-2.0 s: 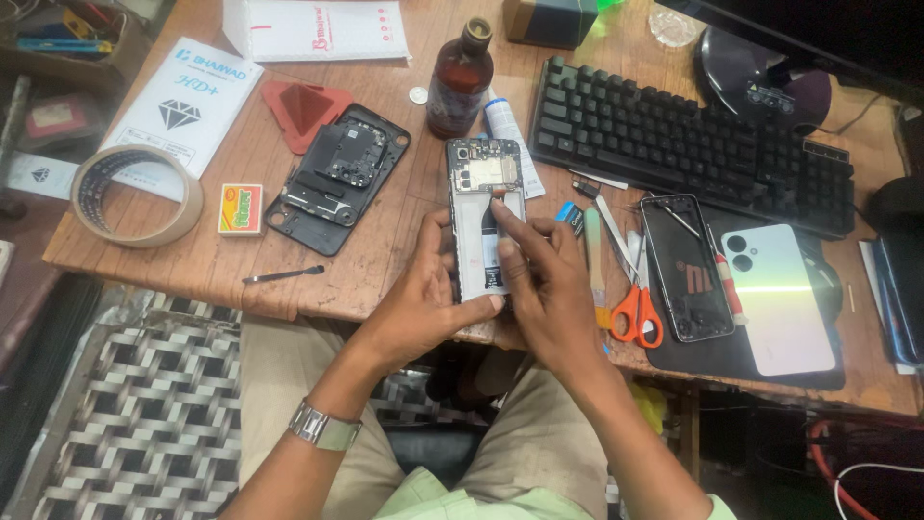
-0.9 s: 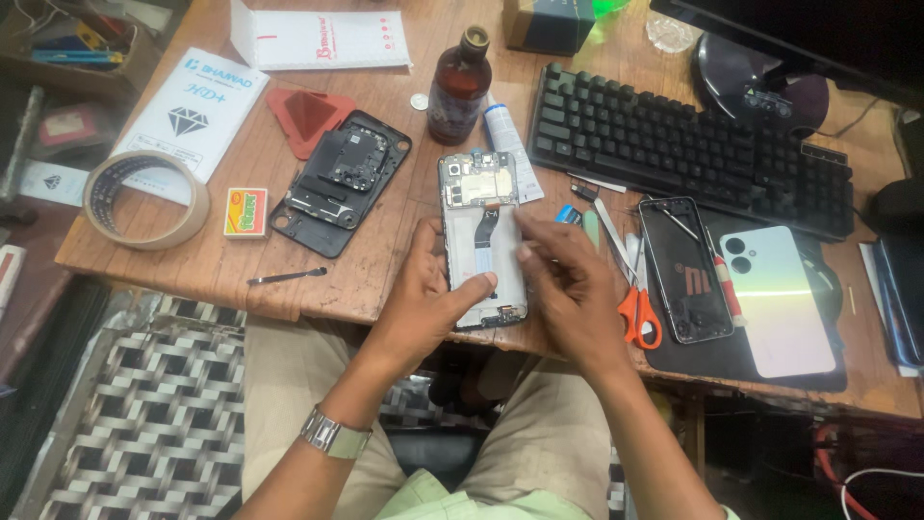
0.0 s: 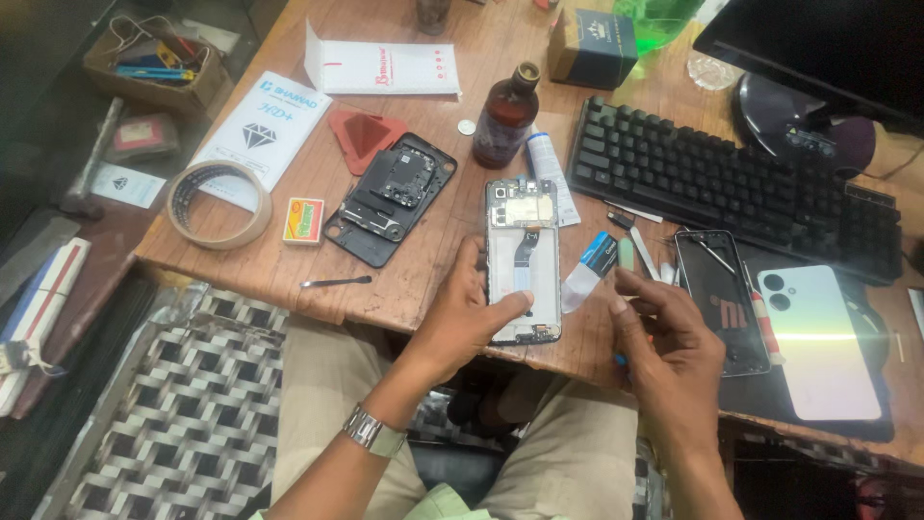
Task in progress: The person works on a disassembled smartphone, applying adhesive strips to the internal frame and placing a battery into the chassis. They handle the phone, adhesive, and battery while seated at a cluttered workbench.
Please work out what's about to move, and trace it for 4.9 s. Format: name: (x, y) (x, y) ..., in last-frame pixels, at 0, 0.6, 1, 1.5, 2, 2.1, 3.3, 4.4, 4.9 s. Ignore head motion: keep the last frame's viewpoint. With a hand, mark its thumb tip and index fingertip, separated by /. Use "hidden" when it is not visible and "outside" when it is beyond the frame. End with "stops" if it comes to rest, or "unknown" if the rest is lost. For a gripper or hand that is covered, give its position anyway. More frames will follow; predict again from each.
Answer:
left hand: (527, 297)/(511, 247) (532, 299)/(517, 254) (531, 303)/(514, 257) (529, 302)/(507, 262) (498, 297)/(483, 280) (499, 305)/(483, 286) (502, 316)/(512, 293) (499, 325)/(517, 299) (513, 320)/(521, 299)
right hand: (617, 308)/(618, 278) (570, 324)/(578, 293) (538, 368)/(550, 315) (558, 352)/(552, 318) (559, 356)/(552, 318) (560, 355)/(555, 319) (540, 357)/(531, 281) (589, 300)/(566, 257) (649, 335)/(641, 308)

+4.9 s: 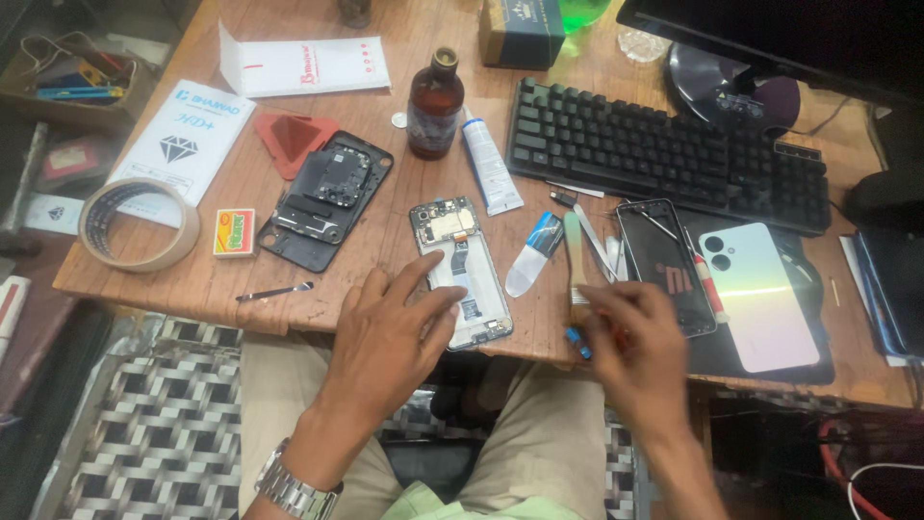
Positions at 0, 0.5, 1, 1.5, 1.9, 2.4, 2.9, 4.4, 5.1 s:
left hand: (449, 316)/(457, 295) (454, 315)/(455, 287) (420, 232)/(432, 194) (437, 219)/(441, 202) (439, 221)/(449, 204) (444, 228)/(454, 214) (443, 236)/(458, 221) (460, 257)/(455, 229) (460, 259)/(453, 230)
right hand: (587, 316)/(576, 290) (469, 314)/(464, 271) (469, 309)/(459, 264) (467, 305)/(458, 258) (466, 305)/(459, 257) (466, 303)/(460, 256) (467, 301)/(460, 254) (551, 241)/(535, 200) (603, 365)/(607, 343)

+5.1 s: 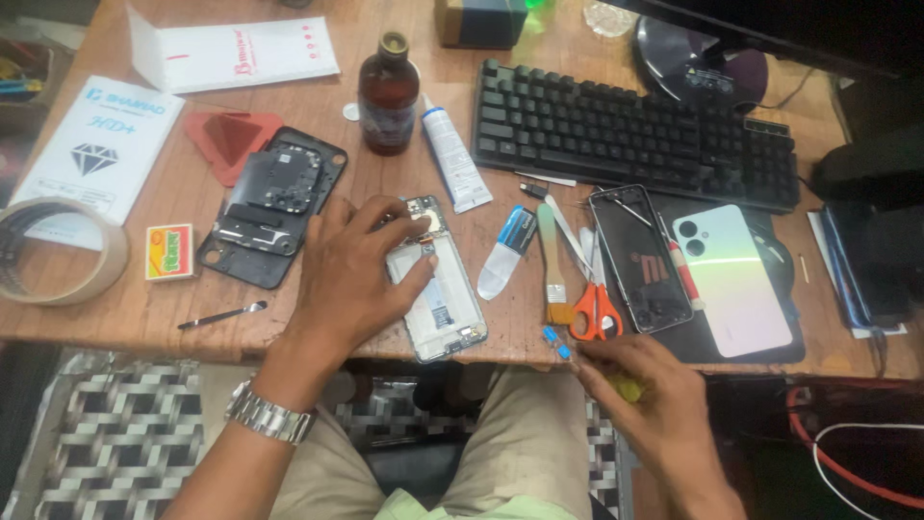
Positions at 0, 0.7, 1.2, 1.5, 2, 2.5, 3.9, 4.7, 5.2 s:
small blue adhesive strip: (563, 351) (558, 347) (516, 308) (447, 245) (426, 257) stops
right hand: (582, 369)/(586, 345) (573, 367)/(578, 351) (551, 332)/(549, 327) (479, 259)/(473, 245) (447, 253)/(441, 253) (445, 254)/(449, 229) (440, 253)/(449, 222) (432, 253)/(446, 218) (441, 248)/(462, 216)

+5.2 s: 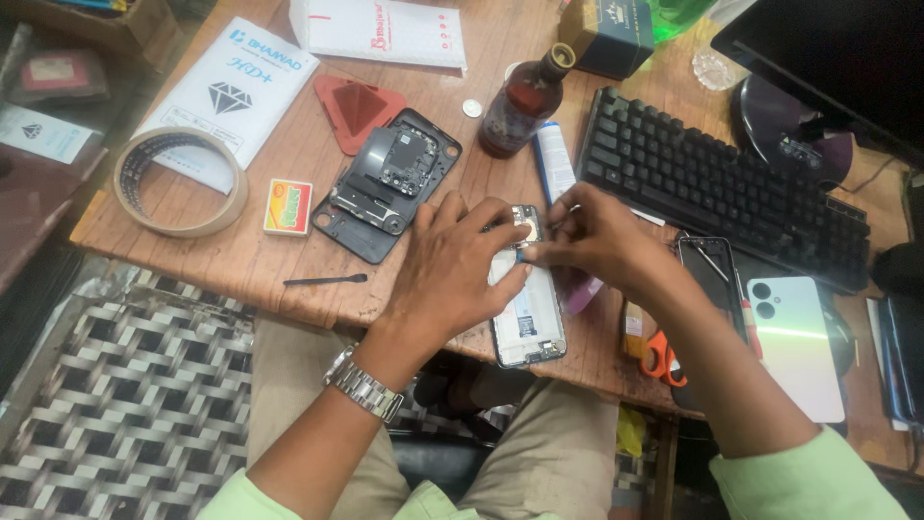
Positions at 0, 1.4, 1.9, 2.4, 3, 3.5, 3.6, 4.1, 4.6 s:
right hand: (531, 250)/(553, 223) (552, 252)/(553, 255) (548, 250)/(544, 254) (546, 254)/(543, 258) (546, 253)/(544, 257) (541, 254)/(541, 259) (539, 255)/(539, 259) (532, 254)/(539, 259) (533, 257)/(550, 257)

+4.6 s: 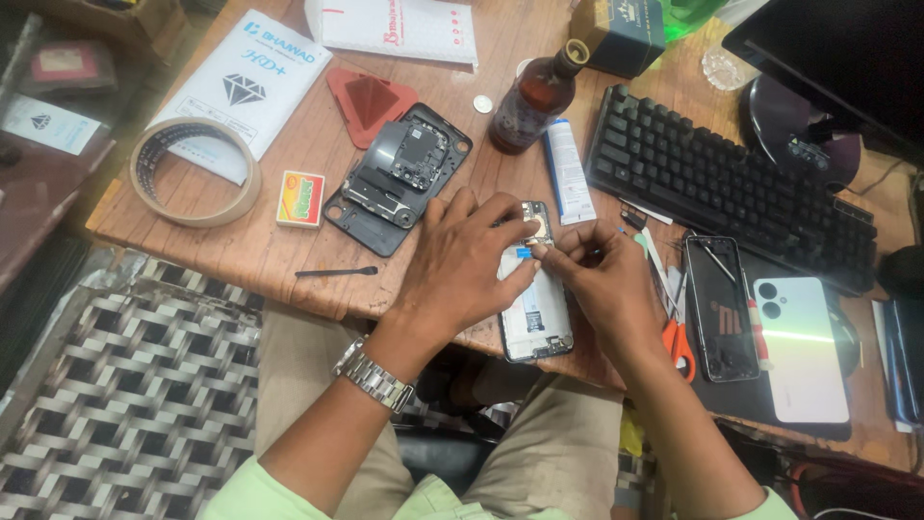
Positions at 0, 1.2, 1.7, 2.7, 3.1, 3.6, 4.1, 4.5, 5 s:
left hand: (533, 266)/(530, 231) (530, 266)/(531, 231) (531, 267)/(530, 229) (529, 269)/(530, 233) (530, 266)/(531, 231) (528, 267)/(530, 230) (528, 268)/(530, 229) (508, 263)/(530, 228) (509, 254)/(530, 228)
right hand: (540, 254)/(557, 254) (564, 274)/(550, 249) (553, 282)/(544, 253) (556, 271)/(552, 250) (562, 277)/(555, 251) (557, 272)/(548, 250) (560, 272)/(546, 251) (542, 275)/(540, 248) (526, 272)/(534, 249)

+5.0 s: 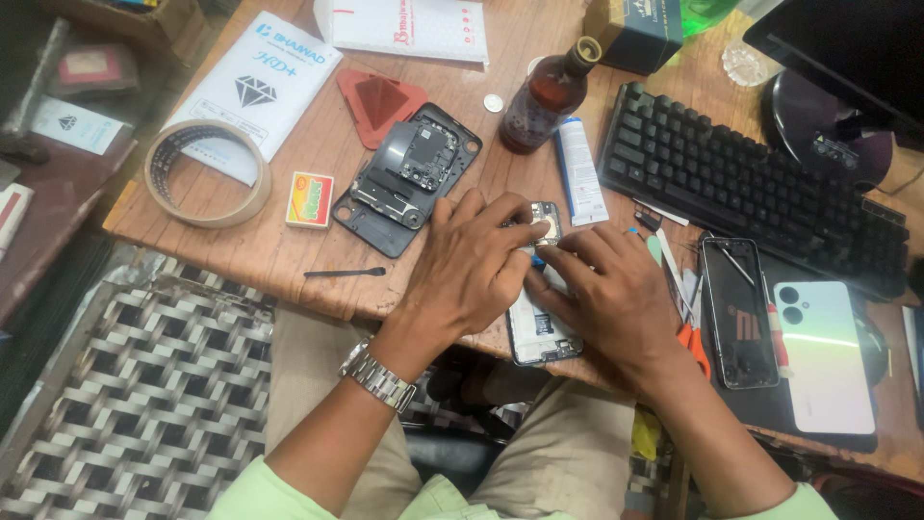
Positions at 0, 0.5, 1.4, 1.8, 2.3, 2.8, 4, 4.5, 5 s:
small blue adhesive strip: (537, 261) (558, 267) (593, 277) (630, 297) (646, 327) hidden hidden hidden hidden
small blue adhesive strip: hidden hidden hidden hidden hidden (622, 360) (638, 390) (641, 390) (630, 349)
left hand: (518, 256)/(541, 230) (543, 232)/(525, 253) (557, 249)/(540, 240) (553, 245)/(539, 239) (554, 247)/(542, 237) (553, 249)/(539, 242) (554, 249)/(536, 242) (554, 249)/(537, 241) (551, 236)/(547, 235)
right hand: (536, 275)/(545, 251) (559, 258)/(565, 247) (617, 259)/(613, 261) (655, 271)/(651, 272) (676, 309)/(678, 304) (602, 396)/(615, 382) (672, 378)/(693, 371) (673, 373)/(680, 359) (662, 335)/(673, 321)

